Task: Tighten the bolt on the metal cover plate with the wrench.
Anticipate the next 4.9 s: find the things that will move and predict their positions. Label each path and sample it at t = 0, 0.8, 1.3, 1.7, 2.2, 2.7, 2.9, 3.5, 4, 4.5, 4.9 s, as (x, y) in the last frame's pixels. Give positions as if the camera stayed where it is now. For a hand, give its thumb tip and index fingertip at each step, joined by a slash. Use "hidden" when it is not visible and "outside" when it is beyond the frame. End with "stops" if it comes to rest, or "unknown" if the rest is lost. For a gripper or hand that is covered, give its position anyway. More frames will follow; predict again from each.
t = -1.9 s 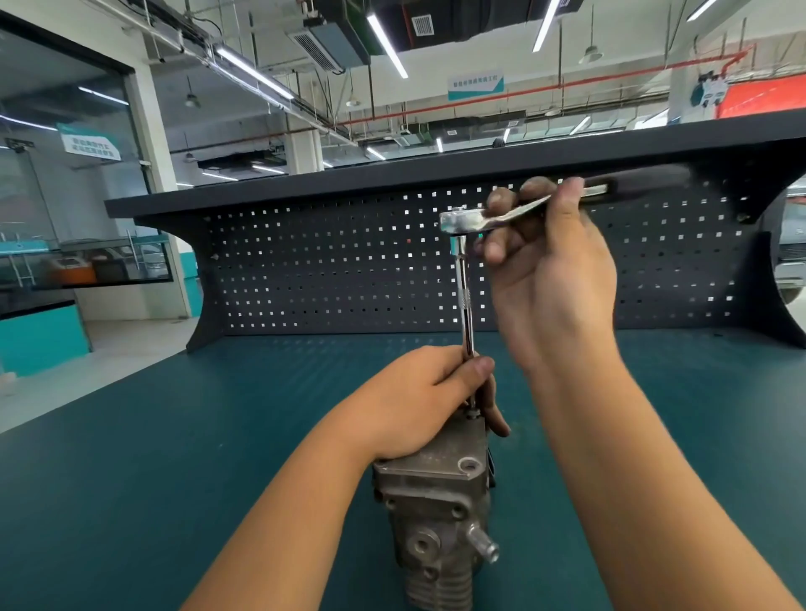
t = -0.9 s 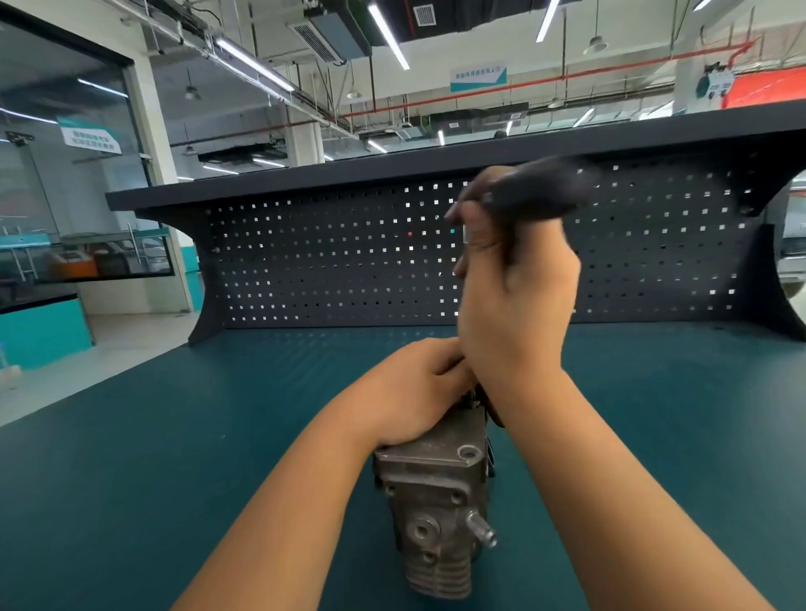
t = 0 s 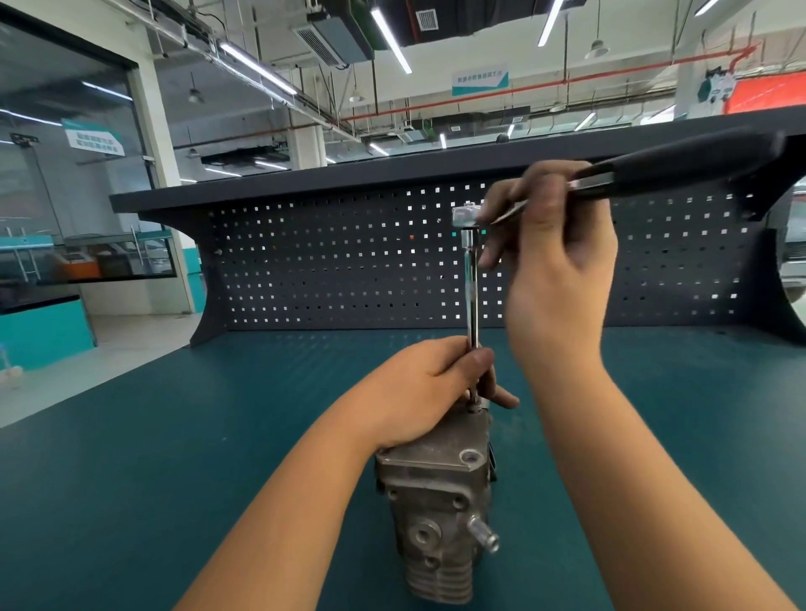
ratchet wrench with extension bar: (554, 193) (527, 197) (523, 198) (538, 202) (549, 201) (541, 201) (540, 215) (537, 204) (533, 213) (535, 206) (539, 209)
left hand: (493, 347)/(495, 385) (487, 350)/(503, 400) (490, 348)/(497, 389) (486, 346)/(497, 392) (487, 351)/(496, 392) (492, 348)/(494, 393) stops
right hand: (546, 164)/(519, 189) (489, 192)/(479, 206) (481, 192)/(473, 212) (562, 173)/(517, 196) (565, 173)/(526, 196) (491, 187)/(482, 206) (562, 188)/(542, 201) (542, 185)/(523, 195) (550, 194)/(531, 200) (538, 185)/(520, 199) (499, 197)/(481, 214)

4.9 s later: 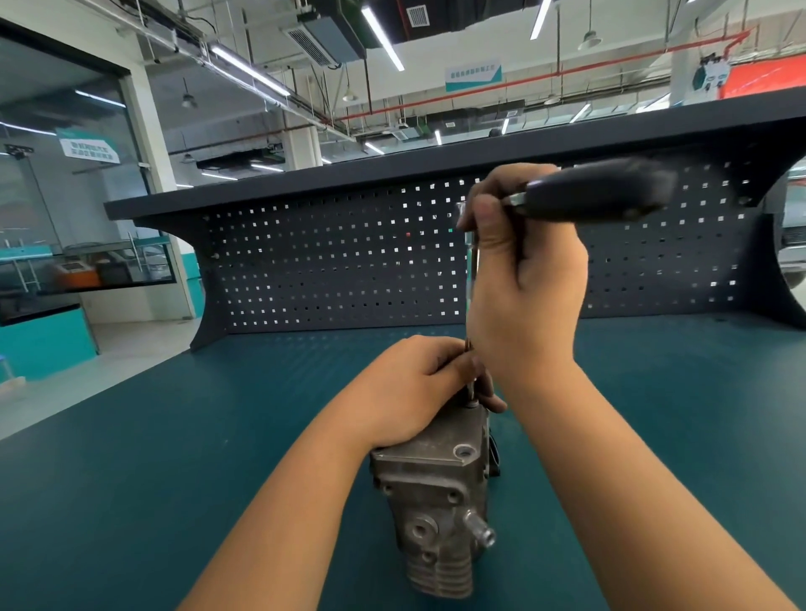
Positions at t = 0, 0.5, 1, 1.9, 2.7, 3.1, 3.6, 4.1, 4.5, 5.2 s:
ratchet wrench with extension bar: (526, 202) (524, 196) (512, 192) (531, 206) (551, 192) (567, 188) (552, 326) (498, 461) (508, 454) (517, 450)
grey metal compressor with cover plate: (435, 479) (435, 479) (435, 479) (435, 479) (432, 482) (440, 481) (429, 468) (437, 478) (434, 477) (444, 462)
left hand: (481, 351)/(490, 394) (491, 354)/(496, 388) (482, 356)/(492, 393) (489, 356)/(499, 397) (492, 343)/(501, 393) (503, 353)/(506, 399) (488, 362)/(491, 388) (402, 332)/(411, 355) (340, 456)/(328, 431) (359, 426)/(353, 425)
right hand: (486, 191)/(469, 209) (487, 193)/(460, 212) (477, 188)/(452, 201) (555, 179)/(531, 193) (523, 172)/(512, 191) (552, 169)/(534, 189) (522, 291)/(528, 309) (407, 502)/(459, 391) (425, 515)/(455, 400) (444, 491)/(462, 393)

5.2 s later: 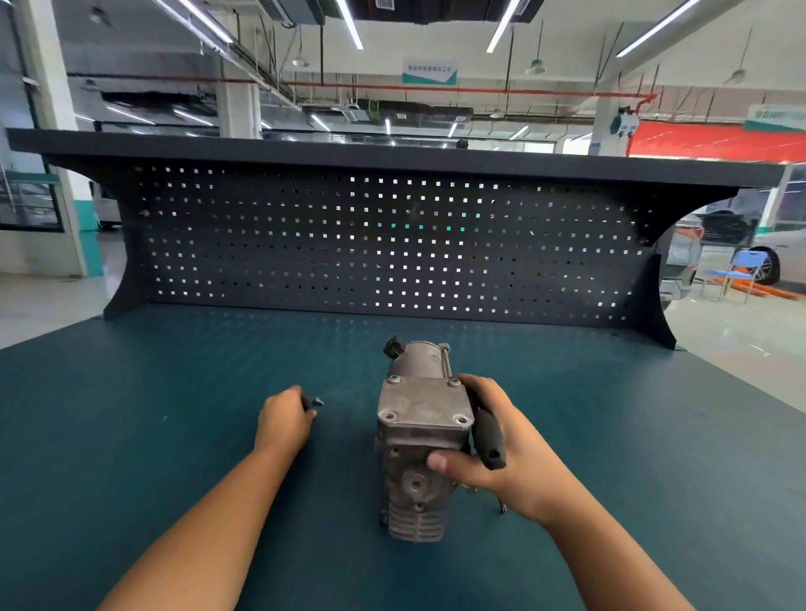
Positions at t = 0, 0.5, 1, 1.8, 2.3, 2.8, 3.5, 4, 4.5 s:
ratchet wrench with extension bar: (485, 428) (483, 429) (486, 432) (638, 246) (530, 237) (528, 233) (480, 210) (469, 210) (491, 226)
small steel bolt: (306, 406) (389, 398) (400, 409) (386, 412) (384, 410) (390, 411) stops
left hand: (310, 405)/(303, 405) (388, 402)/(393, 385) (391, 411)/(410, 407) (381, 424)/(395, 386) (380, 419)/(392, 388) (384, 414)/(389, 386) (387, 402)/(390, 388) (378, 397)/(387, 384) (386, 406)/(391, 385)
right hand: (425, 461)/(438, 378) (421, 456)/(442, 378) (425, 453)/(449, 378) (652, 204)/(634, 249) (543, 217)/(542, 247) (548, 210)/(548, 240) (467, 150)/(431, 207) (450, 168)/(421, 206) (500, 189)/(491, 209)

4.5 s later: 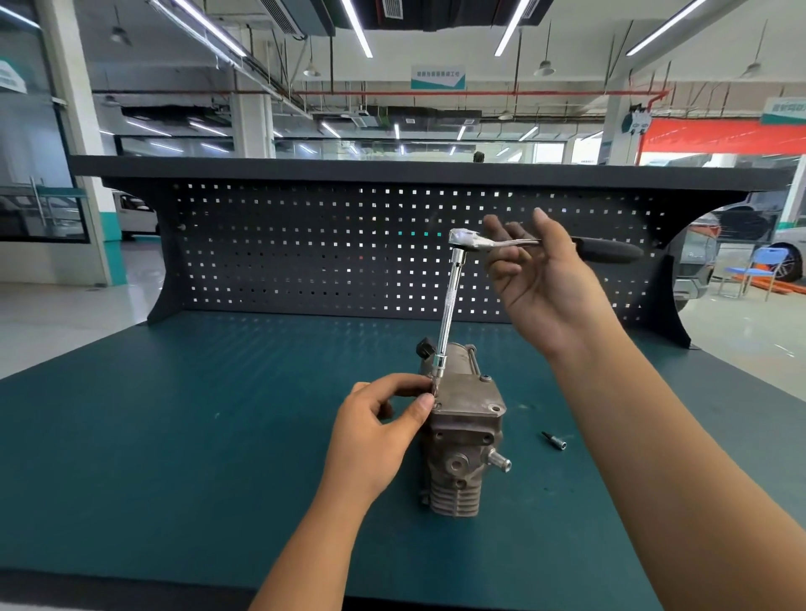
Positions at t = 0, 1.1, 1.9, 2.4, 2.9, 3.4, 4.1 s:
ratchet wrench with extension bar: (516, 243) (496, 242) (496, 245) (507, 244) (512, 244) (524, 248) (471, 244)
left hand: (430, 394)/(435, 376) (426, 395)/(435, 379) (428, 399)/(425, 379) (428, 399)/(426, 389) (428, 400)/(425, 390) (428, 399)/(424, 383) (418, 387)/(431, 379)
right hand: (523, 212)/(517, 230) (500, 230)/(507, 232) (502, 236)/(504, 234) (507, 232)/(519, 233) (513, 230)/(530, 234) (516, 235)/(533, 234) (485, 222)/(470, 233)

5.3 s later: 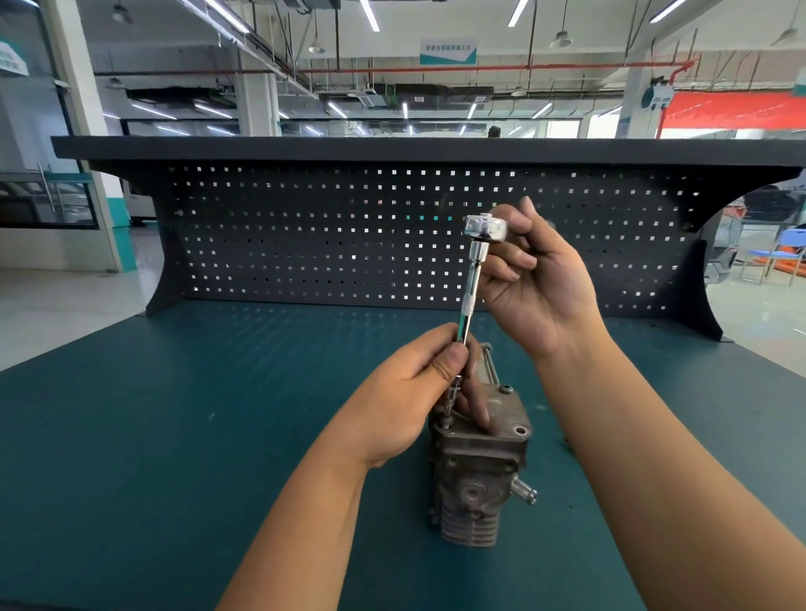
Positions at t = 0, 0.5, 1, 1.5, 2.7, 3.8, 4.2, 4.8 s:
ratchet wrench with extension bar: (491, 232) (534, 227) (405, 241) (533, 222) (546, 221) (566, 234) (548, 232) (546, 229)
left hand: (462, 346)/(470, 373) (457, 344)/(471, 369) (463, 347)/(496, 358) (460, 334)/(468, 368) (463, 337)/(474, 378) (469, 347)/(493, 367) (457, 335)/(486, 368) (460, 334)/(483, 386)
right hand: (514, 202)/(520, 224) (548, 197)/(547, 208) (436, 237)/(412, 223) (555, 202)/(548, 203) (552, 199)/(531, 207) (574, 215)/(561, 216) (547, 198)/(515, 216) (572, 201)/(544, 213)

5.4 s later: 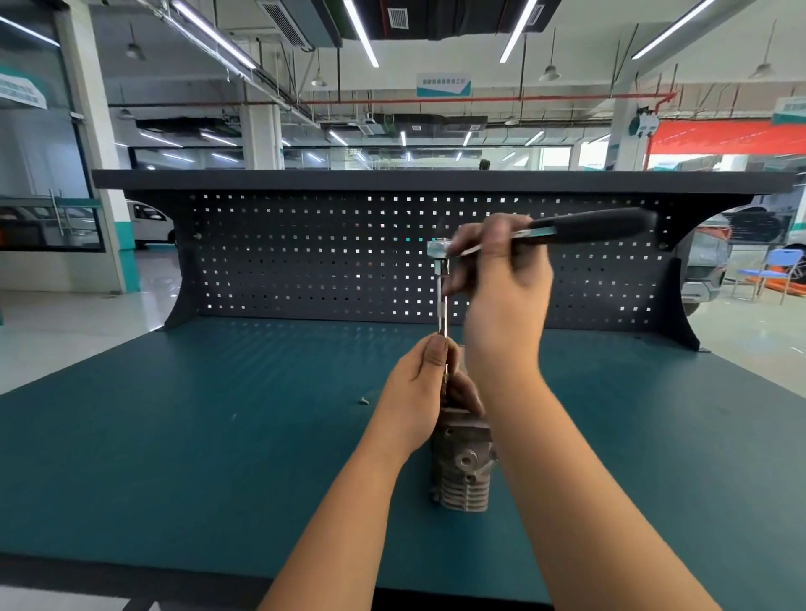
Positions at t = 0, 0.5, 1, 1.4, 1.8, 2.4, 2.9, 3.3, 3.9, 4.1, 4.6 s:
ratchet wrench with extension bar: (510, 237) (513, 243) (499, 244) (506, 244) (438, 276) (517, 258) (519, 257) (480, 272) (508, 265) (467, 293) (506, 264)
left hand: (443, 336)/(461, 366) (449, 334)/(457, 376) (444, 335)/(460, 375) (446, 343)/(459, 379) (469, 377)/(478, 401) (454, 343)/(459, 382) (452, 338)/(468, 374) (442, 342)/(471, 367) (445, 351)/(467, 374) (447, 359)/(470, 376) (446, 353)/(477, 373)
right hand: (487, 219)/(472, 234) (512, 221)/(495, 234) (513, 224)/(493, 235) (502, 222)/(480, 236) (430, 253)/(427, 246) (504, 227)/(483, 245) (507, 224)/(484, 251) (448, 239)/(434, 260) (475, 235)/(464, 257) (432, 259)/(428, 267) (474, 240)/(463, 259)

